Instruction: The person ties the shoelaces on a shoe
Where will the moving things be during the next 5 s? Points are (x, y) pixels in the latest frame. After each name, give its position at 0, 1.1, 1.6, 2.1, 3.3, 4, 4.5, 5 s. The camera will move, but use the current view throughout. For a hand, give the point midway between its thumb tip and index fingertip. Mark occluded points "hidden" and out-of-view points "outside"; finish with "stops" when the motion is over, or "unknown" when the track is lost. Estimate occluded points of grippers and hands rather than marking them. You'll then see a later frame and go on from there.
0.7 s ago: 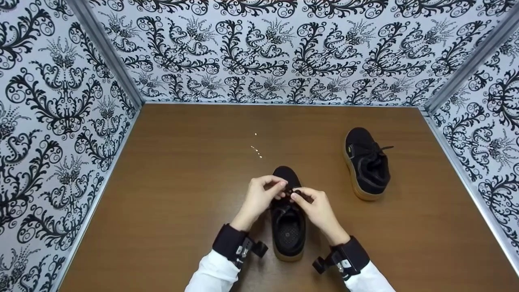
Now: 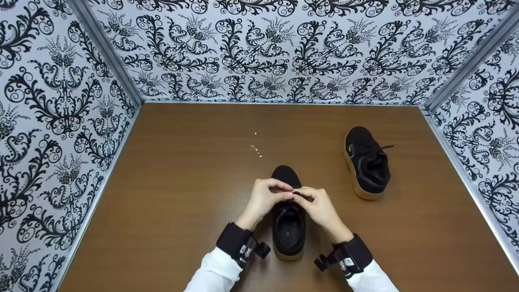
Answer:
black shoelace: (292, 195) (294, 197) (295, 196) (296, 198) (290, 201) stops
left hand: (295, 193) (297, 193) (298, 195) (300, 199) (285, 200) (270, 208) (280, 208) (268, 204)
right hand: (292, 197) (299, 198) (297, 202) (296, 202) (307, 199) (311, 203) (303, 204) (317, 205)

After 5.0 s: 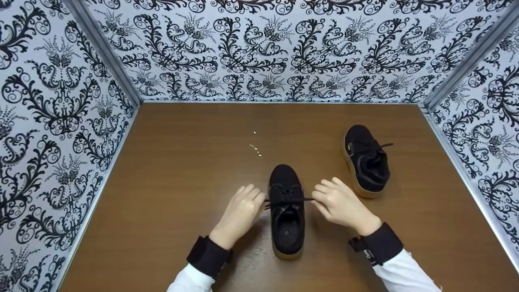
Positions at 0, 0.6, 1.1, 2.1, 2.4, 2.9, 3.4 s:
black sneaker with tan sole: (287, 212) (287, 212) (287, 212) (286, 211) (287, 211) (294, 210) (330, 193)
black shoelace: (288, 202) (287, 203) (287, 203) (287, 205) (287, 205) (296, 204) (333, 189)
left hand: (267, 203) (259, 203) (256, 205) (270, 210) (277, 211) (289, 212) (319, 196)
right hand: (316, 204) (319, 206) (320, 208) (305, 212) (301, 211) (310, 210) (347, 197)

